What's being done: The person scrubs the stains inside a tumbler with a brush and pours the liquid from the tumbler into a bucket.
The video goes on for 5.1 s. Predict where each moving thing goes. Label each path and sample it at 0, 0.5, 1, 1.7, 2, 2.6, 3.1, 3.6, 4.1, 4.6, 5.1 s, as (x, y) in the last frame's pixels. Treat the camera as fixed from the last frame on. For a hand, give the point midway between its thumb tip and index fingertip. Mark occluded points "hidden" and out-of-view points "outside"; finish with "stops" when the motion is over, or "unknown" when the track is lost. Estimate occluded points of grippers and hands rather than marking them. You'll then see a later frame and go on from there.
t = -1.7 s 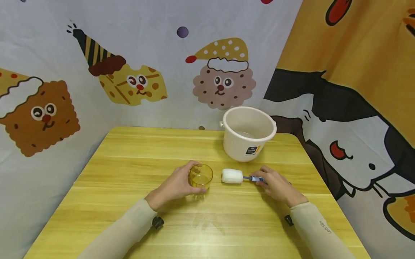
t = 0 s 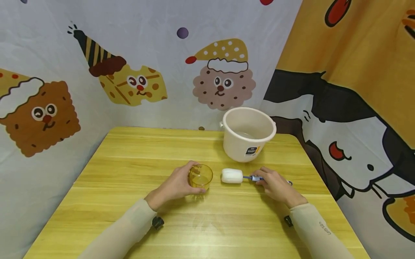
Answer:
white sponge brush with blue handle: (254, 178) (253, 177) (253, 176) (253, 174) (253, 173) (253, 172) (252, 170) (251, 169) (251, 169) (249, 169) (247, 168)
right hand: (255, 180) (255, 178) (255, 177) (255, 176) (256, 174) (255, 173) (254, 172) (253, 171) (254, 170) (253, 169) (249, 168)

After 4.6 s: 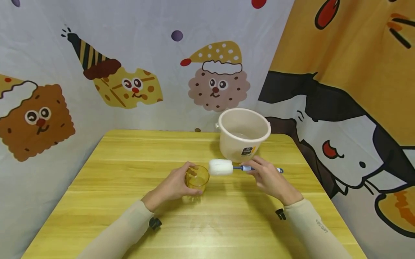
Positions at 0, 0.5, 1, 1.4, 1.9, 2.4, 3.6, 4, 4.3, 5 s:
white sponge brush with blue handle: (245, 168) (242, 167) (240, 167) (238, 166) (236, 165) (235, 164) (231, 162) (229, 162) (228, 161) (223, 160)
right hand: (249, 169) (245, 168) (241, 168) (239, 167) (238, 167) (237, 165) (232, 161) (232, 160) (232, 160) (225, 159)

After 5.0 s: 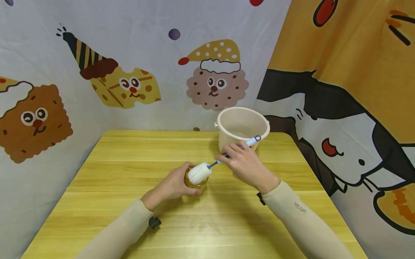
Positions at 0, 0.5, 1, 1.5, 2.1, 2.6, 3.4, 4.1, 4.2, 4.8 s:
white sponge brush with blue handle: (222, 159) (219, 159) (214, 159) (210, 158) (207, 160) (206, 160) (207, 161) (208, 160) stops
right hand: (224, 159) (221, 158) (215, 159) (211, 163) (207, 166) (205, 166) (205, 168) (207, 166) stops

